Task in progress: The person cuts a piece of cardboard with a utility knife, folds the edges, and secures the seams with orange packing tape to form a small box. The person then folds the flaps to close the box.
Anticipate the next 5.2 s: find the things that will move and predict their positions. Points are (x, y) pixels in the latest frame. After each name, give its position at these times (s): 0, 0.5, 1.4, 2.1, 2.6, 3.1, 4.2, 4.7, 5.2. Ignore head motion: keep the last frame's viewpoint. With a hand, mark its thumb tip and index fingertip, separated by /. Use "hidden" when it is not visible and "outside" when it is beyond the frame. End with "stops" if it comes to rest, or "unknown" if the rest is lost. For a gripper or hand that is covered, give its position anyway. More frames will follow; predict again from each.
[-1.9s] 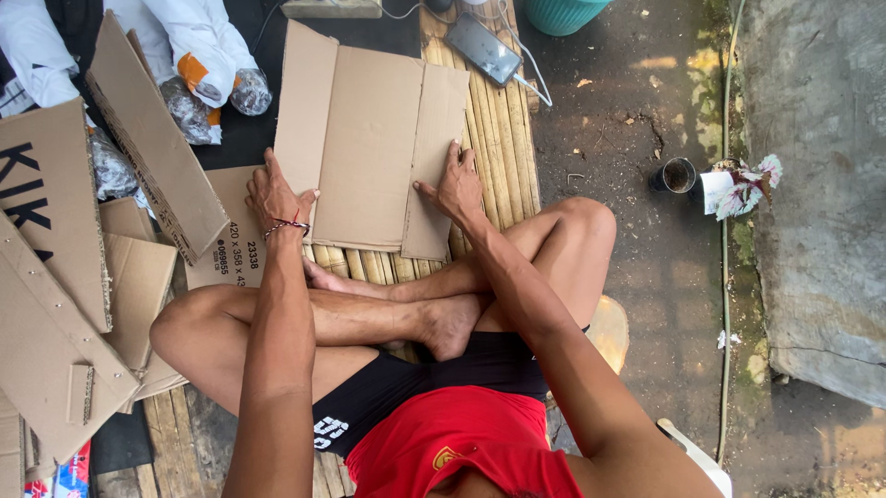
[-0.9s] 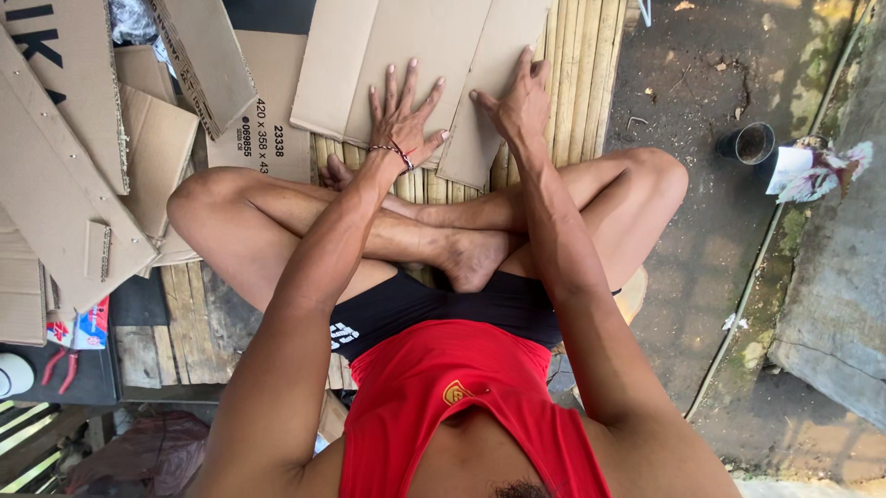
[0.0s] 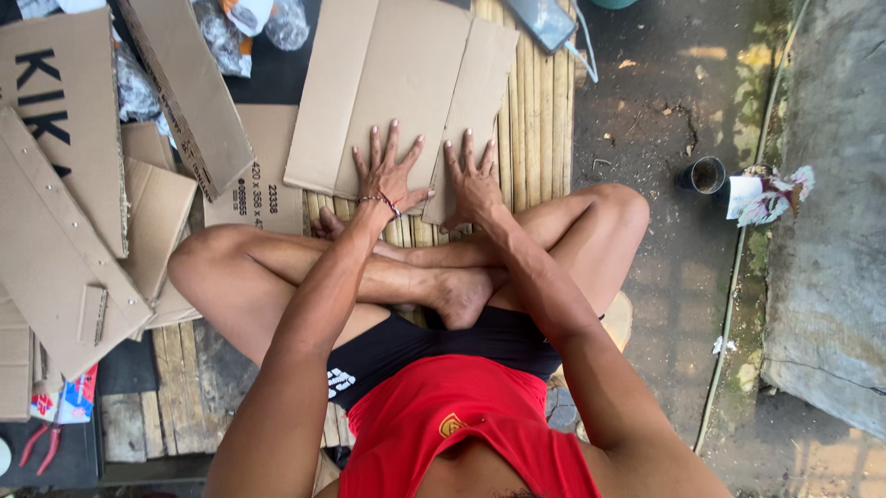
folded cardboard box blank: (401, 100) (401, 100) (401, 100) (402, 107) (397, 127) (401, 116) (388, 99) (389, 92) (393, 93)
left hand: (431, 197)/(422, 137) (430, 197)/(422, 138) (428, 198)/(422, 139) (428, 201)/(422, 139) (428, 201)/(421, 139) (427, 202)/(422, 142) (425, 172)/(400, 145) (427, 130)/(390, 114) (415, 146)/(394, 132)
right hand: (446, 237)/(450, 143) (442, 234)/(452, 141) (441, 236)/(441, 147) (443, 232)/(448, 143) (440, 227)/(449, 152) (461, 186)/(457, 117) (439, 183)/(425, 119) (546, 373)/(551, 299) (511, 375)/(509, 312)

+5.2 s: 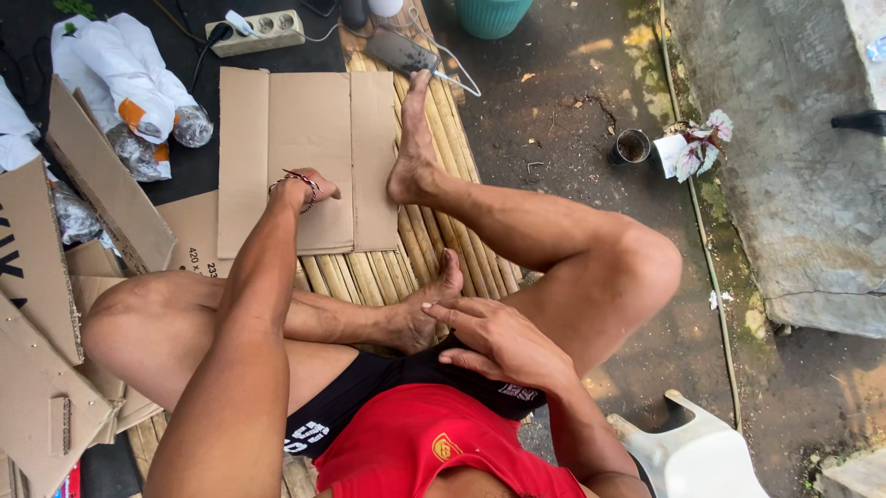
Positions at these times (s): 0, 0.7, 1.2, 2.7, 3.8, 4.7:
left hand: (340, 197)/(321, 191) (387, 161)/(348, 166) (389, 171)/(351, 176) (281, 211)/(275, 181) (217, 300)/(215, 272) (241, 174)/(158, 134)
right hand: (442, 365)/(426, 307) (407, 331)/(386, 288) (394, 321)/(374, 278) (395, 174)/(359, 164) (386, 190)/(427, 110) (377, 168)/(404, 89)

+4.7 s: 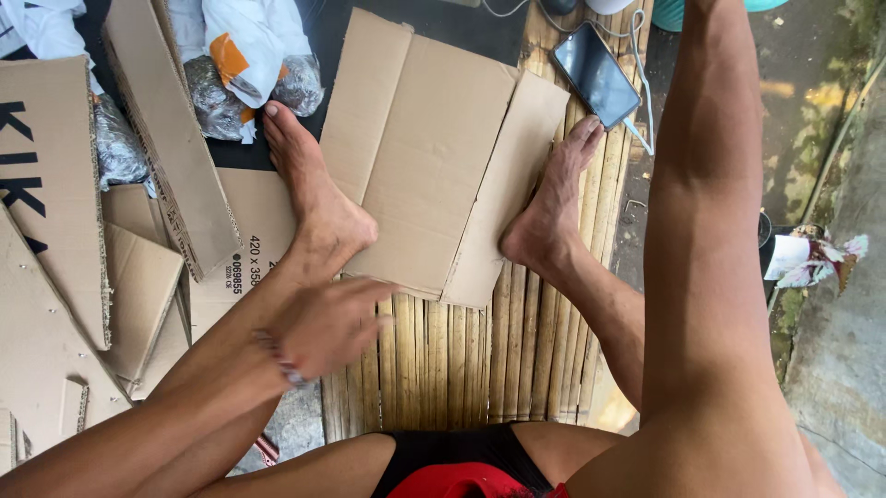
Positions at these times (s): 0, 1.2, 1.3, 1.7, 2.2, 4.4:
folded cardboard box blank: (436, 159) (430, 151) (430, 152) (417, 168) stops
orange tape dispenser with roll: hidden (470, 103) (468, 116) (450, 114) (464, 114) (489, 161)
left hand: (356, 182)/(271, 105) (461, 200)/(453, 178) (454, 196)/(441, 180) (507, 119)/(476, 119) (487, 142)/(472, 130) (491, 178)/(476, 177)
right hand: (506, 202)/(593, 133) (483, 163)/(477, 150) (478, 178)/(473, 161) (461, 183)/(454, 152) (456, 231)/(461, 206) (511, 50)/(516, 48)

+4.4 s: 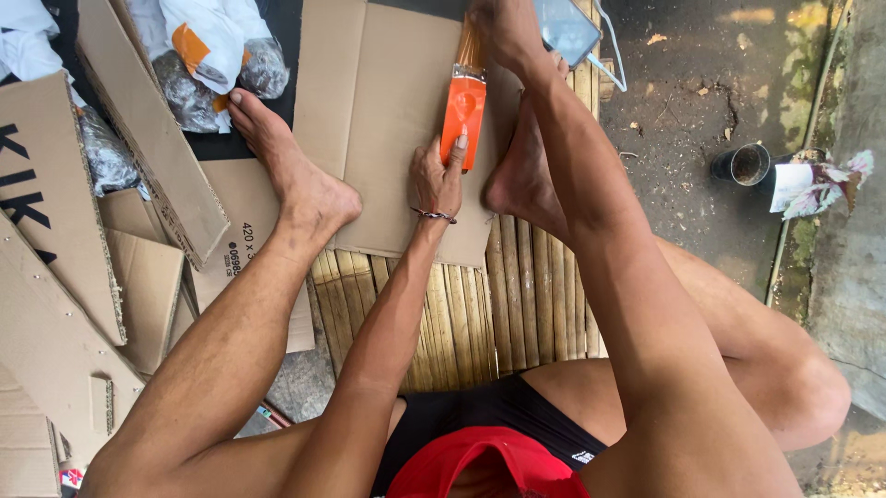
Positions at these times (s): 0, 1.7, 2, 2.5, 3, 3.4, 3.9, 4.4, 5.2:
orange tape dispenser with roll: (462, 122) (464, 122) (465, 143) (456, 178) (440, 246) (433, 264) (426, 284) (417, 308) (382, 345)
left hand: (465, 137)/(454, 142) (463, 128)/(446, 142) (463, 144)/(445, 156) (454, 170)/(441, 184) (436, 234)/(424, 244) (427, 253)/(421, 264) (426, 265)/(411, 272) (411, 288)/(399, 301) (429, 276)/(406, 276)

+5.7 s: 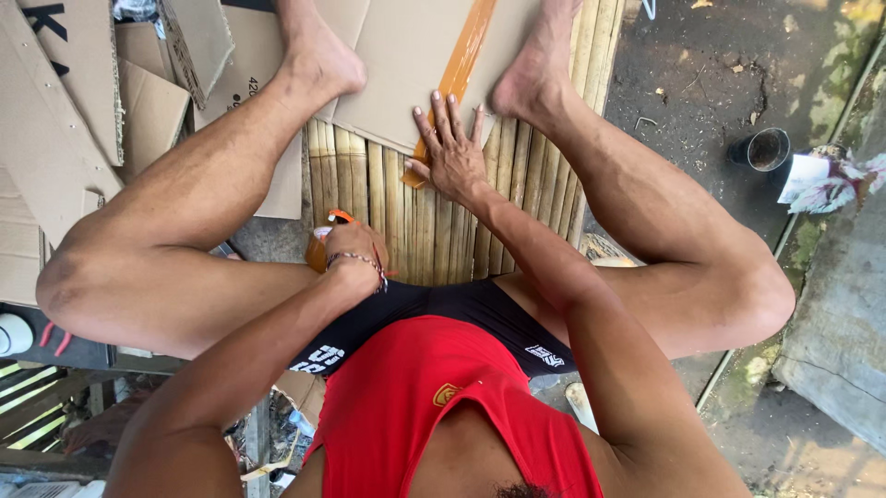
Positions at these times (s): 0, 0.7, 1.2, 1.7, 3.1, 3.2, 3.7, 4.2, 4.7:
folded cardboard box blank: (415, 62) (415, 62) (416, 63) (422, 53) outside outside outside outside (575, 119)
orange tape dispenser with roll: (339, 242) (387, 263) stops
left hand: (377, 236)/(365, 239) (386, 226)/(369, 226) (416, 131)/(413, 142) (411, 128)/(408, 130) (473, 115)/(471, 120) (480, 134)/(478, 136) (448, 186)/(449, 184) (432, 177)/(424, 171) (428, 200)/(473, 178)
right hand: (408, 157)/(419, 107) (461, 18)/outside (463, 7)/outside (424, 159)/(437, 129) (522, 28)/(527, 16) outside outside outside (738, 178)/(682, 126)

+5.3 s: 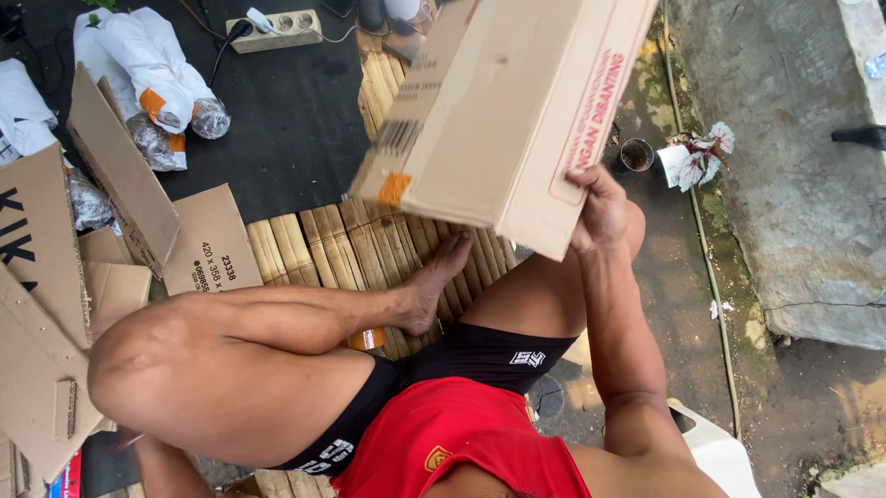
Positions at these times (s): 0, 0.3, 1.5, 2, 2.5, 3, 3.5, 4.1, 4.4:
folded cardboard box blank: (505, 111) (525, 95) (390, 115) (409, 141) stops
orange tape dispenser with roll: (364, 340) (364, 340) outside (144, 271) (342, 165) (328, 246) (357, 259) (346, 228) (345, 251)
left hand: (469, 281)/(454, 243) (475, 307)/(456, 248) (19, 469)/outside (214, 304)/(159, 272) (363, 198)/(358, 179) (275, 302)/(300, 244) (390, 281)/(357, 261) (373, 267)/(351, 252) (372, 294)/(347, 280)
right hand: (576, 174)/(555, 144) (596, 153)/(579, 122) (444, 153)/(437, 151) (466, 177)/(500, 139) (429, 183)/(387, 178) (374, 285)/(348, 245) (378, 279)/(356, 247) (383, 201)/(362, 187) (379, 223)/(369, 224)

